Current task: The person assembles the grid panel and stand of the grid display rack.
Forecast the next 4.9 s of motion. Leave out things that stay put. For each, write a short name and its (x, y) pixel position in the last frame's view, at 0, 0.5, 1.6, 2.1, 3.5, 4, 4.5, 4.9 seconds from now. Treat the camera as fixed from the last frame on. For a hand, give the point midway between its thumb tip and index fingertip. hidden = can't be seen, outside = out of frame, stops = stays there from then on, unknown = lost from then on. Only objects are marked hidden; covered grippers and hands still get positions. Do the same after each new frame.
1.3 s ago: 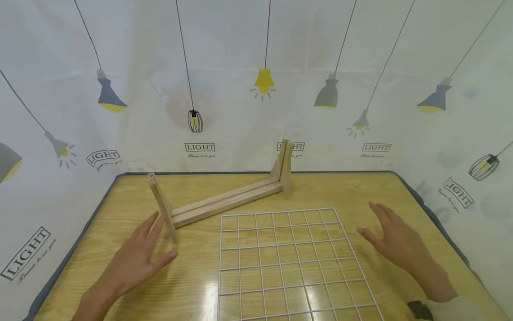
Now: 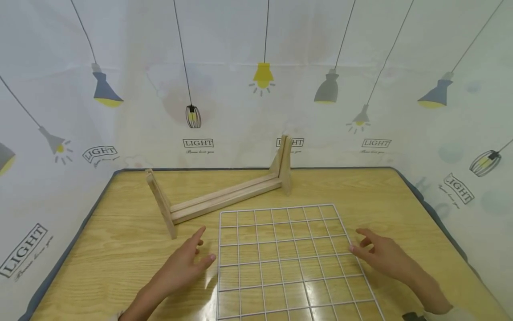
white wire grid panel: (290, 260) (290, 260) (290, 260) (290, 259) (287, 249) (285, 234) (282, 222) (279, 209)
left hand: (213, 236) (219, 238) (219, 238) (222, 242) (216, 233) (216, 216) (209, 198) (203, 184)
right hand: (348, 235) (347, 241) (344, 242) (345, 242) (346, 236) (344, 221) (343, 202) (344, 189)

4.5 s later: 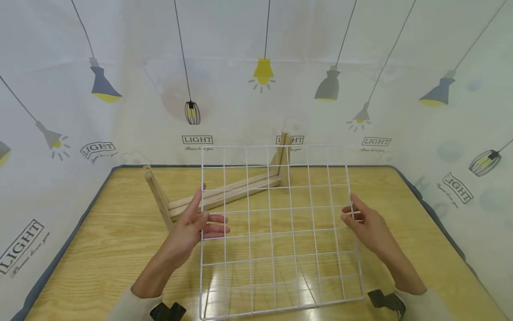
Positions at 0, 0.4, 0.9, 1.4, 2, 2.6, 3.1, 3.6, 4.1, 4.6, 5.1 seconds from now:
white wire grid panel: (281, 220) (278, 207) (275, 192) (271, 178) (269, 168) (272, 167) (285, 169) (291, 170) (304, 168) (310, 165) (314, 164)
left hand: (208, 195) (202, 181) (206, 182) (197, 172) (188, 170) (189, 171) (198, 174) (206, 171) (170, 160) (153, 172) (165, 181)
right hand: (342, 201) (343, 188) (343, 174) (341, 163) (316, 168) (271, 177) (271, 178) (277, 176) (286, 171) (293, 168) (295, 168)

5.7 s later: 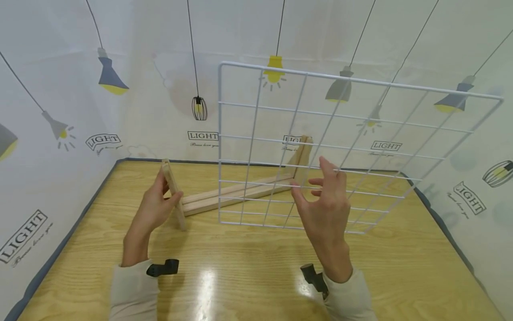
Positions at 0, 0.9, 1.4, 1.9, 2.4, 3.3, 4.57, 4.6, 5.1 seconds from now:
white wire grid panel: (325, 168) (327, 167) (327, 168) (326, 168) (326, 167) (313, 150) (314, 92) (306, 81) (298, 81)
wooden stand: (239, 194) (257, 201) (262, 204) (264, 207) stops
left hand: (180, 176) (200, 177) (203, 177) (204, 178) (204, 178) (205, 181) stops
right hand: (305, 170) (308, 169) (307, 170) (305, 170) (305, 170) (299, 155) (295, 111) (295, 110) (285, 105)

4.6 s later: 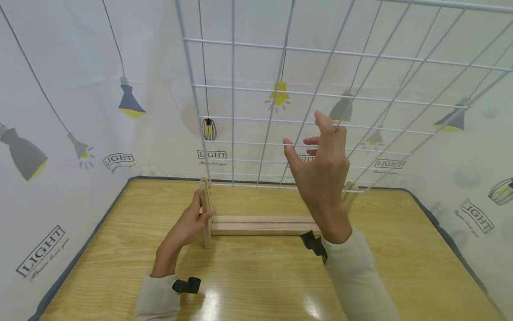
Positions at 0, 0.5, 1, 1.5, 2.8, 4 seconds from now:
white wire grid panel: (309, 103) (302, 102) (295, 101) (294, 100) (295, 108) (295, 123)
left hand: (213, 196) (213, 197) (213, 196) (213, 197) (212, 197) (217, 144)
right hand: (300, 128) (290, 124) (284, 121) (283, 120) (281, 126) (280, 132)

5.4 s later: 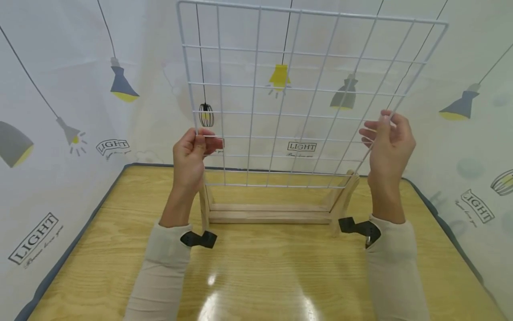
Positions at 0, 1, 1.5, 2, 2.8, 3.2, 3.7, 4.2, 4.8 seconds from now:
white wire grid panel: (292, 116) (291, 119) (291, 124) (290, 128) (289, 133) (288, 135) (287, 137) stops
left hand: (211, 136) (212, 132) (212, 135) (212, 138) (212, 142) (211, 145) (211, 147) stops

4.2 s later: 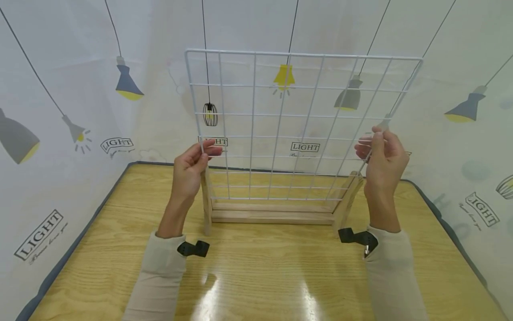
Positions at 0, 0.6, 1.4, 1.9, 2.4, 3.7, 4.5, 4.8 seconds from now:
white wire grid panel: (290, 138) (290, 140) (289, 144) (289, 145) (289, 146) (287, 150) stops
right hand: (368, 132) (366, 135) (364, 137) (363, 139) (362, 140) (360, 145) stops

